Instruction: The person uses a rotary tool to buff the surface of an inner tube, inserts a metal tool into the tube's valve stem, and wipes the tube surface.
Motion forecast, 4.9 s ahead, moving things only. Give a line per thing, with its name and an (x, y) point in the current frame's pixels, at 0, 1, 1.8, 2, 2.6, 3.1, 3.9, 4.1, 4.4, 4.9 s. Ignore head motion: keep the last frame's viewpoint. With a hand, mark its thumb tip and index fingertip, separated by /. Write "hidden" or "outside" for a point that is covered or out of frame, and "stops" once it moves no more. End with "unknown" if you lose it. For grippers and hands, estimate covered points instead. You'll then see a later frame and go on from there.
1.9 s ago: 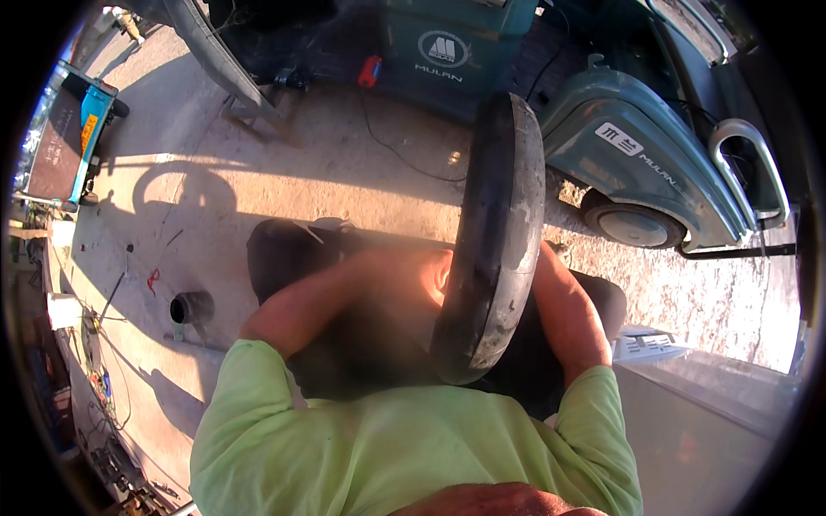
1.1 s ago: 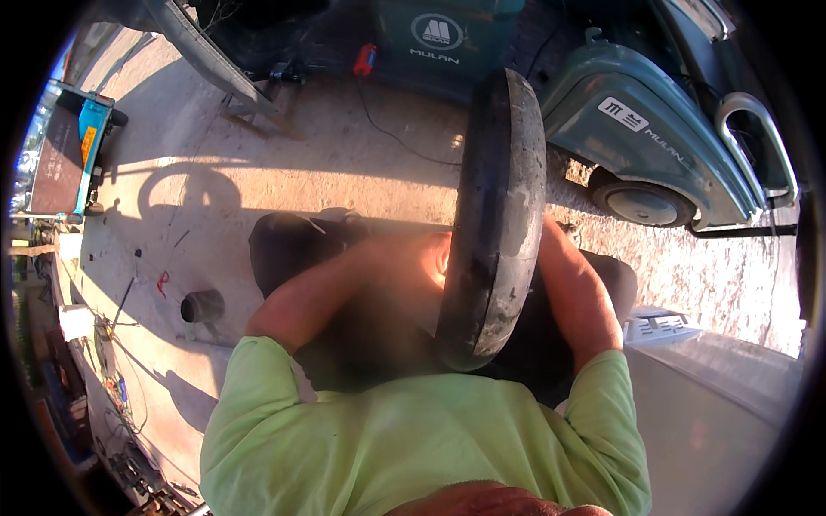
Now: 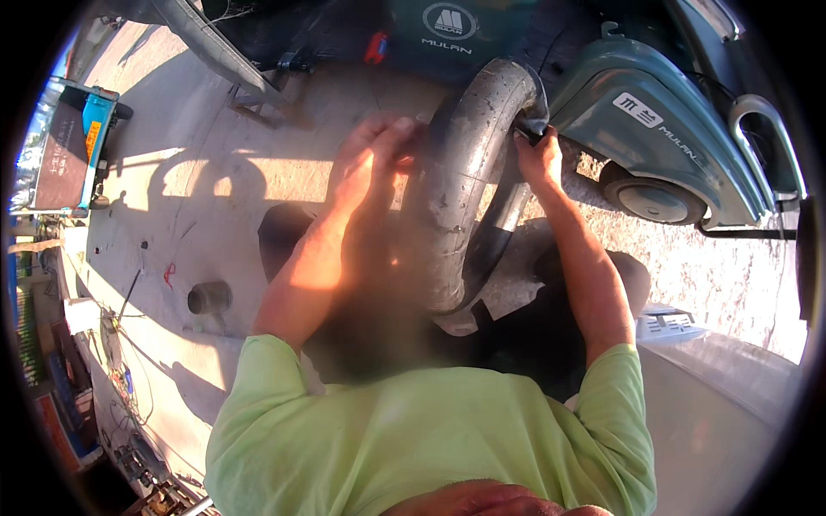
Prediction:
black rubber inner tube: (465, 181) (457, 162) (496, 103) (512, 113) (513, 122) (515, 129) (570, 135) stops
left hand: (405, 129)/(420, 127) (338, 176)/(348, 172) (375, 50)/(388, 56) (399, 43)/(408, 50) (438, 64)/(448, 73) (445, 71)/(448, 81) (477, 116)/(485, 106) (506, 139)/(512, 128) (511, 139)/(519, 130) (513, 145)/(522, 138)
right hand: (515, 134)/(539, 125) (518, 143)/(527, 138) (511, 161)/(508, 141) (510, 157)/(495, 140) (503, 148)/(475, 142) (486, 160)/(476, 151) (568, 159)/(528, 148) (567, 160)/(524, 151) (564, 165)/(517, 158) (569, 164)/(520, 146)

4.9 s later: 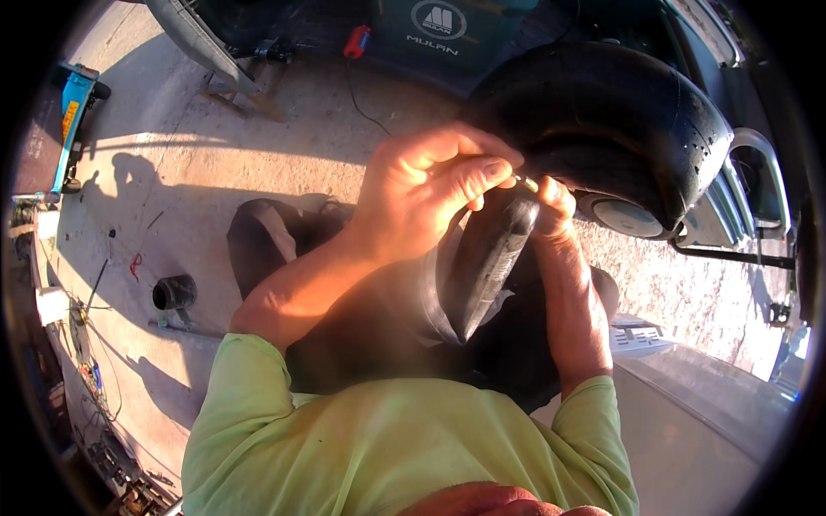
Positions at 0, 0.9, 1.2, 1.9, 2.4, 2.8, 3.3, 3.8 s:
black rubber inner tube: (558, 155) (558, 152) (556, 150) (553, 145) (550, 145) (546, 144) (540, 144) (539, 140)
small thin metal valve tool: (516, 177) (515, 176) (511, 169) (502, 159) (498, 160) (499, 159) (496, 157) (493, 155)
left hand: (499, 169)/(508, 160) (498, 166)/(506, 154) (498, 167)/(505, 154) (486, 151)/(494, 142) stops
right hand: (552, 184)/(501, 160) (544, 182)/(494, 165) (539, 178)/(493, 163) (537, 171)/(492, 154) (532, 171)/(492, 156) stops

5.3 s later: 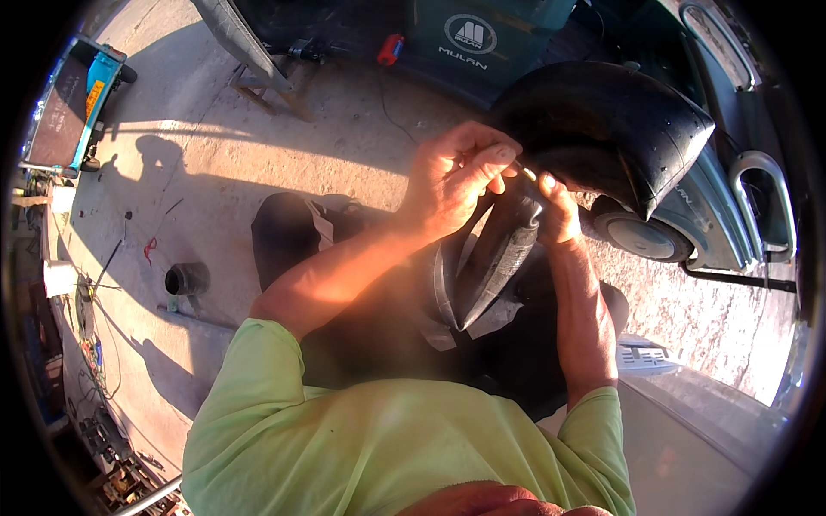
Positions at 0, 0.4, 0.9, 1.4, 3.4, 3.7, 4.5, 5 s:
right hand: (538, 178)/(516, 172) (538, 178)/(515, 172) (537, 178)/(515, 172) (539, 180)/(519, 165) (528, 176)/(518, 164) (532, 173)/(518, 163) (532, 169)/(515, 149) (531, 168)/(513, 150)

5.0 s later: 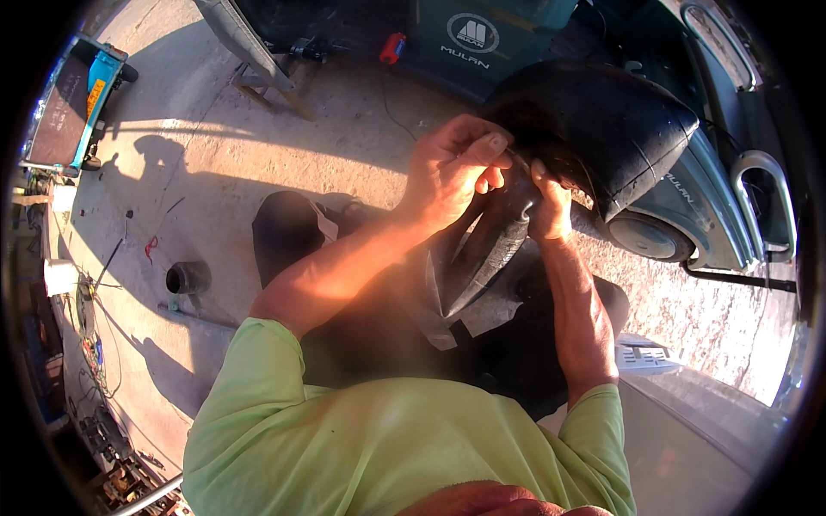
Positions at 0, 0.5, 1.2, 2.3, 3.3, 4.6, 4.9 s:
black rubber inner tube: (558, 150) (556, 147) (555, 148) (561, 155) (555, 154) (500, 171) (499, 158)
right hand: (532, 167)/(515, 148) (527, 165)/(510, 144) (526, 163)/(516, 139) (533, 170)/(508, 151) (527, 174)/(513, 155) (521, 182)/(550, 152) (503, 199)/(550, 151)

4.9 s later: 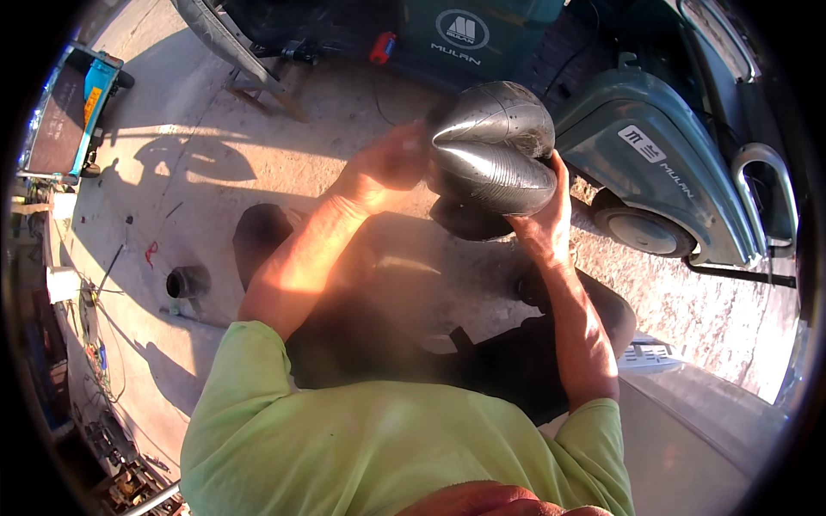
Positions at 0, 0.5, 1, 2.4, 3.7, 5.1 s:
black rubber inner tube: (490, 157) (470, 147) (454, 158) (487, 186) (443, 244) (490, 198)
left hand: (404, 146)/(452, 128) (404, 148)/(444, 112) (403, 110)/(437, 109) (455, 140)/(471, 151) (486, 155)/(455, 158) (465, 156)/(489, 157)
right hand: (497, 199)/(545, 148) (494, 225)/(518, 159) (513, 224)/(483, 183) (522, 206)/(491, 166) (442, 282)/(434, 236) (526, 173)/(500, 179)

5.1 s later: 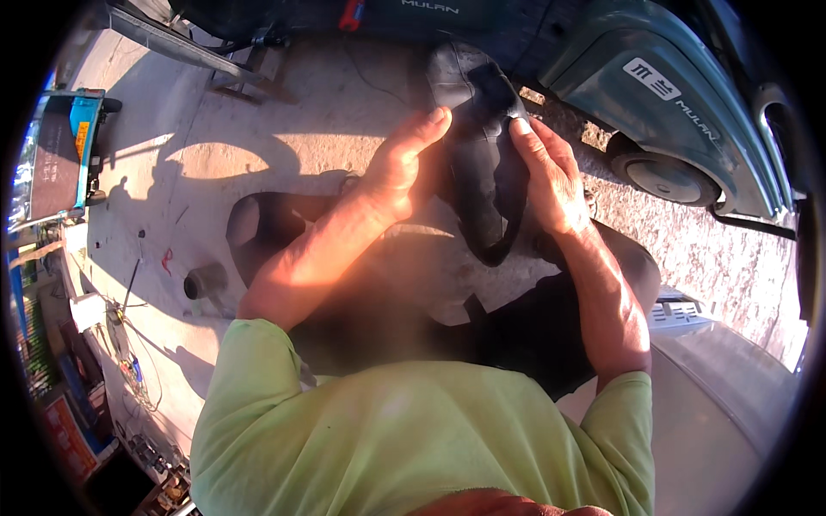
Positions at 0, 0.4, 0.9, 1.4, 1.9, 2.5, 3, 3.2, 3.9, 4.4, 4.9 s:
black rubber inner tube: (481, 152) (472, 147) (473, 149) (469, 144) (466, 143) (464, 144) (490, 156) (482, 145) (491, 145) (491, 165) (506, 164)
red rotary tool with grinding bit: (352, 14) (352, 14) (352, 14) (352, 14) (352, 14) (352, 14) (352, 14) (352, 14) (329, 22) (260, 27) (393, 66)
left hand: (442, 109)/(474, 107) (422, 98)/(463, 93) (438, 114)/(461, 102) (438, 99)/(453, 84) (461, 101)/(459, 85) (424, 77)/(436, 98) (351, 26)/(331, 33) (353, 15)/(321, 14) (314, 19)/(323, 24) (221, 34)/(285, 13) (357, 82)/(402, 62)
right hand: (518, 120)/(492, 129) (513, 188)/(481, 125) (517, 122)/(495, 135) (463, 203)/(484, 134) (452, 196)/(462, 134) (465, 193)/(464, 137) (487, 195)/(487, 150) (484, 206)/(481, 148) (499, 214)/(487, 147) (510, 210)/(496, 152) (522, 190)/(503, 148)

